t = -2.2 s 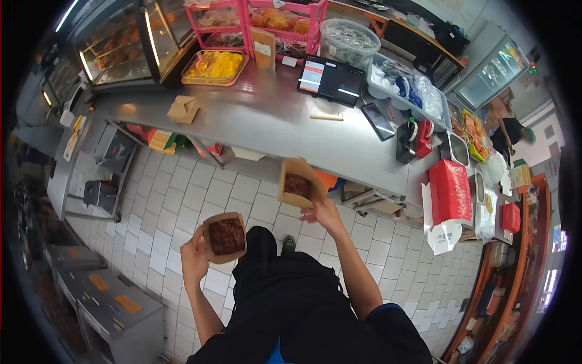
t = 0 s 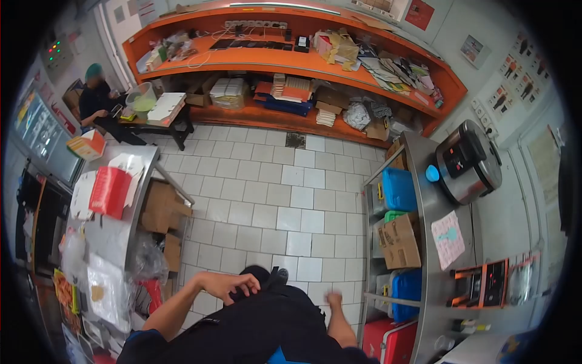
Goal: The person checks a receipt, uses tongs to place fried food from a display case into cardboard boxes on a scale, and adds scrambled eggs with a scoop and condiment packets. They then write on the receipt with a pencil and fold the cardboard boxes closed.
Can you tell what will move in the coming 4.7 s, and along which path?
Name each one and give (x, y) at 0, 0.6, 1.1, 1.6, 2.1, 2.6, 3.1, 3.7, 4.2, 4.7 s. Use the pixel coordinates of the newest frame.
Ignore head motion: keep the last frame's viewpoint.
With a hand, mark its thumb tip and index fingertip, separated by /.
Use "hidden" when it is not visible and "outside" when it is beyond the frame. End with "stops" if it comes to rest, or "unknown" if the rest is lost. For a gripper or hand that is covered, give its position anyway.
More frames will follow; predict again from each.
long printed receipt: hidden (302, 41) (302, 41) (303, 51) (294, 45) (307, 44) (333, 57) (322, 52) (295, 44) (296, 43)
short receipt slip: hidden hidden hidden hidden hidden hidden hidden (329, 17) (312, 1) outside
left hand: (230, 306)/(257, 286) (269, 112)/(287, 107) (282, 70)/(282, 67) (290, 42)/(292, 40) (300, 35)/(300, 38) (305, 35)/(306, 37) (337, 50)/(338, 52) (324, 42)/(325, 42) (299, 37)/(299, 38) (299, 36)/(299, 37)
right hand: (324, 293)/(326, 295) (335, 211)/(338, 214) (326, 77)/(326, 78) (303, 40)/(303, 40) (285, 41)/(286, 42) (317, 39)/(316, 39) (337, 47)/(339, 53) (337, 47)/(333, 50) (321, 10)/(322, 12) (315, 10)/(320, 7)

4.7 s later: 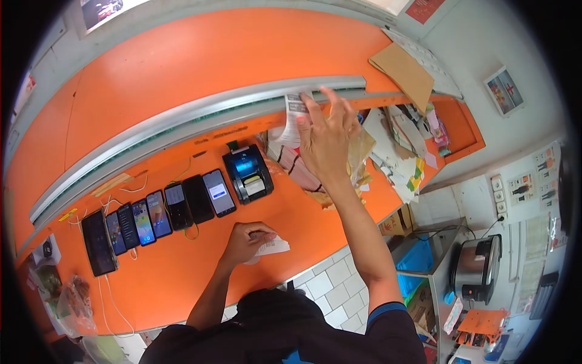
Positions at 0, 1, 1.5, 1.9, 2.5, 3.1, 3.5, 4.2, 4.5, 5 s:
long printed receipt: (269, 247) (440, 353) outside outside outside outside outside outside outside outside
short receipt slip: (294, 118) (460, 345) hidden hidden hidden hidden hidden hidden hidden hidden
left hand: (273, 235)/(274, 232) (459, 338)/(459, 333) outside outside outside outside outside outside outside outside
right hand: (301, 116)/(320, 90) outside outside outside outside outside unknown

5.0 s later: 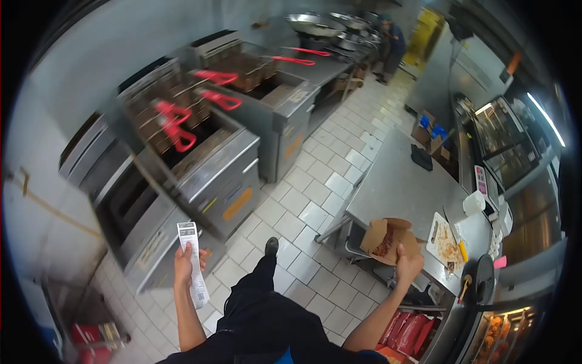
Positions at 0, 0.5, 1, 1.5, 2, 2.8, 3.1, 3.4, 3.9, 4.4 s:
cardboard box of red rice: (382, 240) (395, 215) (421, 127) (429, 123) (476, 154) (495, 182) stops
cardboard box of red rice: (406, 246) (419, 207) (437, 120) (441, 127) (483, 161) (498, 193) stops
long printed receipt: (193, 264) (348, 122) (372, 72) (397, 89) (432, 114) (468, 139) (469, 143) (470, 145) (471, 143) (474, 203)
left hand: (191, 238)/(201, 236) (357, 114)/(363, 116) (378, 65)/(379, 69) (406, 91)/(406, 95) (440, 118)/(439, 122) (472, 144)/(470, 148) (474, 149)/(471, 152) (474, 151)/(472, 155) (476, 149)/(473, 153) (480, 208)/(481, 211)
right hand: (400, 247)/(408, 246) (407, 220)/(413, 227) (431, 133)/(434, 136) (436, 128)/(437, 132) (481, 159)/(485, 163) (488, 195)/(488, 200) (480, 201)/(480, 207) (480, 200)/(480, 206) (478, 201)/(478, 207) (475, 196)/(478, 198)

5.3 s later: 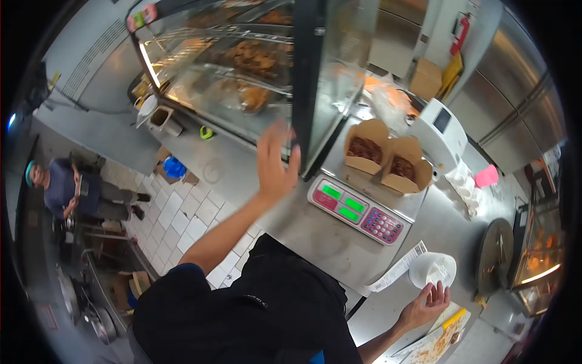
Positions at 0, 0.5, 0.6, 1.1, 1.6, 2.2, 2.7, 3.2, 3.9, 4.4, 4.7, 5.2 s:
metal tongs: (500, 252) (500, 252) (500, 252) (500, 252) (500, 252) (500, 252) (500, 252) (500, 252) (500, 252) (500, 252) (504, 252) (516, 254)
sliding glass door: (250, 77) (265, 71) (262, 63) (263, 60) (263, 60) hidden hidden hidden hidden hidden hidden (241, 66)
left hand: (301, 153)/(295, 138) (289, 124)/(249, 85) (292, 125)/(246, 82) (252, 128)/(232, 115) (228, 255)/(227, 255) (179, 152)/(177, 152) (280, 210)/(280, 208) (267, 220)/(268, 218) (273, 256)/(285, 253) (369, 266)/(360, 264) (368, 265)/(361, 263) (279, 138)/(265, 129)
right hand: (431, 281)/(447, 283) (327, 191)/(338, 183) (304, 186)/(313, 179) (411, 233)/(414, 231) (400, 97)/(400, 92) (393, 66)/(392, 65) (464, 179)/(467, 164) (382, 321)/(383, 322) (409, 300)/(409, 299) (496, 259)/(500, 257) (503, 227)/(502, 234) (515, 255)/(517, 247)

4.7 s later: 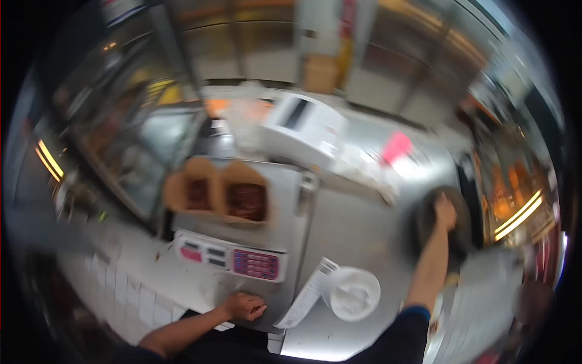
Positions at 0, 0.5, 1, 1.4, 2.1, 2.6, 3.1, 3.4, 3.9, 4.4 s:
metal tongs: (450, 226) (450, 258) (87, 229) (72, 160) (167, 243) (140, 230) (65, 159) (77, 145) (158, 233) (141, 223)
sliding glass door: hidden (66, 169) (59, 165) (58, 156) (57, 163) stops
left hand: (265, 305)/(257, 306) (113, 218)/(99, 215) (94, 191)/(74, 190) (88, 188)/(72, 185) (123, 248)/(123, 249) stops
right hand: (441, 192)/(444, 198) (441, 270)/(448, 247) (82, 257)/(99, 258) (70, 165)/(83, 172) (151, 272)/(163, 285) (118, 261)/(138, 275) (66, 161)/(80, 160) (80, 150)/(92, 149) (139, 260)/(159, 273) (118, 250)/(146, 266)

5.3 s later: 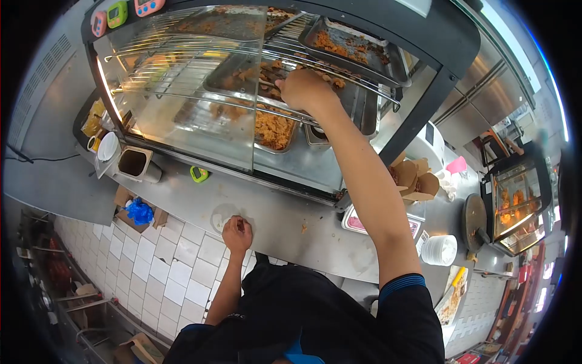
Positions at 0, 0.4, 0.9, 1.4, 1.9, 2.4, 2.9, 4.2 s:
metal tongs: (270, 85) (282, 88) (301, 94) (414, 190) (430, 192) (315, 102) hidden (416, 185)
right hand: (279, 81)/(292, 89) (263, 80)/(283, 89) (323, 115)/(339, 127) (421, 206)/(425, 216) (441, 216)/(444, 223) (331, 123)/(348, 125) (275, 75)/(289, 84) (426, 198)/(431, 207)

